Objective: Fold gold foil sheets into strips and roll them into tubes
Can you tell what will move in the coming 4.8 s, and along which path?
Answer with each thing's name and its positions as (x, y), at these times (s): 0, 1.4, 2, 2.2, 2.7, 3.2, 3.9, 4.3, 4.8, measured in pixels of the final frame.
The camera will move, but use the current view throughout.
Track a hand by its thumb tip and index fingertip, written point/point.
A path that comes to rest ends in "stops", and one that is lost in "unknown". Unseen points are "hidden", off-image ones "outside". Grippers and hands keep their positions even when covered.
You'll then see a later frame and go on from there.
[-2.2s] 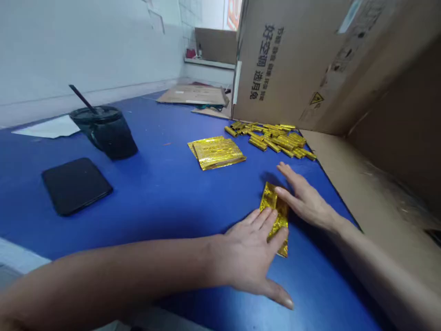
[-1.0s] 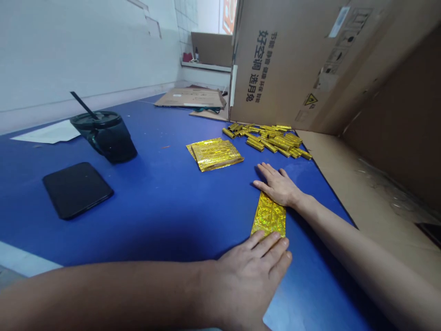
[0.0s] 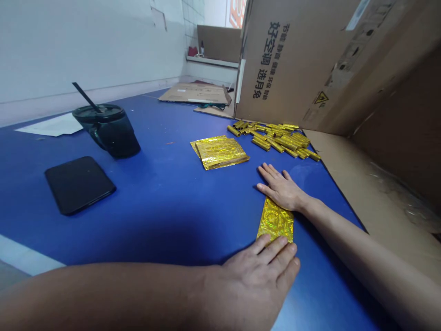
left hand: (292, 319)/(301, 263) (275, 238)/(282, 215) (274, 236)/(282, 220) (274, 235)/(282, 218) (284, 284)/(283, 225) (279, 324)/(286, 242) unknown

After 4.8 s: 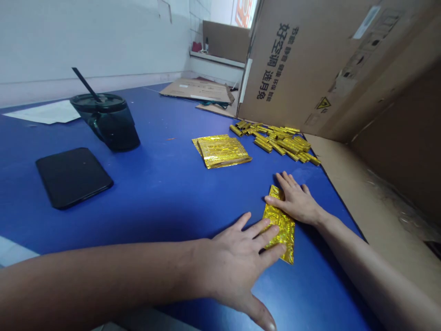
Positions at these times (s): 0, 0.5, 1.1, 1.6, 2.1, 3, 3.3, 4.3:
gold foil sheet: (280, 220) (285, 222) (289, 220) (284, 220) (280, 213) (278, 213) (279, 213) (283, 211)
left hand: (280, 327)/(290, 249) outside/(286, 264) (308, 310)/(306, 230) outside/(311, 266) outside/(308, 257) (272, 264)/(272, 238) (272, 248)/(269, 238) (274, 230)/(272, 233)

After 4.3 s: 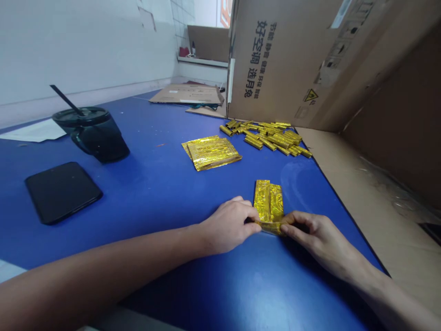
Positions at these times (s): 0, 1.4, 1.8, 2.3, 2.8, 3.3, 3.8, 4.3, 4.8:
left hand: (260, 227)/(259, 230) (257, 219)/(258, 218) (257, 219)/(258, 219) (256, 220)/(256, 220) (256, 222)/(257, 220) (255, 225)/(272, 219) (255, 228)/(277, 223) (266, 259)/(282, 231) (267, 263)/(277, 231)
right hand: (283, 226)/(281, 233) (283, 219)/(285, 228) (283, 220)/(286, 230) (282, 220)/(281, 226) (280, 220)/(279, 224) (278, 220)/(278, 223) (280, 219)/(280, 223) (278, 220)/(280, 225) (288, 249)/(277, 249)

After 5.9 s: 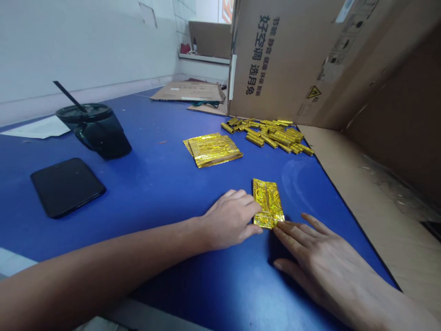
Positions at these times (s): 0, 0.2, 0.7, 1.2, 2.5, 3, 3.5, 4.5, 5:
gold foil sheet: (268, 203) (268, 203) (268, 202) (269, 203) (278, 223) (274, 224) (273, 222) (272, 220) (273, 243)
left hand: (262, 231)/(260, 214) (260, 230)/(257, 218) (274, 264)/(265, 241) (268, 269)/(260, 234) (251, 221)/(260, 204) (249, 223)/(260, 204) (252, 223)/(260, 203) (263, 277)/(249, 248) (256, 248)/(251, 223)
right hand: (279, 258)/(270, 233) (277, 256)/(267, 228) (272, 252)/(274, 243) (277, 254)/(271, 237) (264, 322)/(246, 265) (267, 246)/(259, 210) (262, 266)/(255, 216) (264, 265)/(257, 218) (274, 246)/(262, 225)

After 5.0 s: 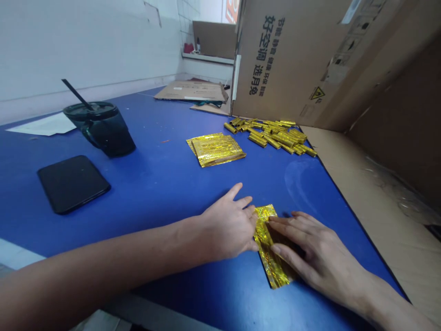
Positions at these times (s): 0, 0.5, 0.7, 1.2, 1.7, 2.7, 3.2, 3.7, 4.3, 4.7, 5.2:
gold foil sheet: (276, 244) (277, 244) (273, 242) (264, 235) (263, 233) (262, 234) (262, 233) (263, 233) (266, 221) stops
left hand: (260, 248)/(255, 223) (261, 254)/(254, 223) (258, 244)/(255, 216) (258, 234)/(261, 211) (256, 248)/(266, 226) (250, 281)/(271, 226) (249, 277)/(270, 226) (247, 275)/(271, 226) (252, 277)/(270, 228) (262, 234)/(260, 232) (265, 235)/(258, 233)
right hand: (278, 246)/(266, 225) (283, 247)/(271, 216) (283, 244)/(271, 218) (273, 248)/(274, 217) (275, 273)/(274, 216) (295, 271)/(269, 266) (301, 279)/(267, 264) (295, 276)/(270, 275) (290, 228)/(291, 237) (283, 243)/(284, 249) (274, 232)/(275, 238)

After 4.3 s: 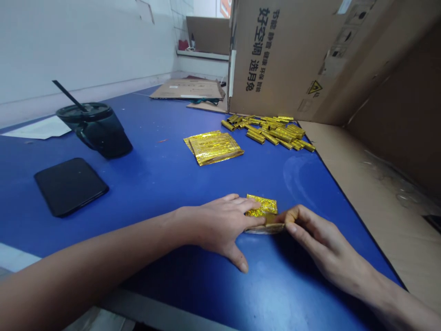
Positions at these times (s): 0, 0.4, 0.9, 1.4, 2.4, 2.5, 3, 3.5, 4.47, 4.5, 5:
left hand: (251, 272)/(269, 223) (261, 229)/(259, 227) (264, 230)/(257, 228) (263, 232)/(263, 224) (254, 228)/(265, 221) (254, 229)/(260, 226) (253, 231)/(261, 227) (255, 230)/(262, 226) (243, 224)/(270, 225) (242, 223)/(270, 225) (242, 215)/(262, 222)
right hand: (288, 222)/(289, 232) (281, 237)/(282, 243) (273, 227)/(274, 233) (272, 224)/(273, 228) (276, 223)/(275, 226) (276, 223)/(275, 224) (281, 218)/(284, 219) (274, 228)/(265, 200) (277, 220)/(267, 197) (277, 220)/(268, 196) (276, 233)/(259, 212)

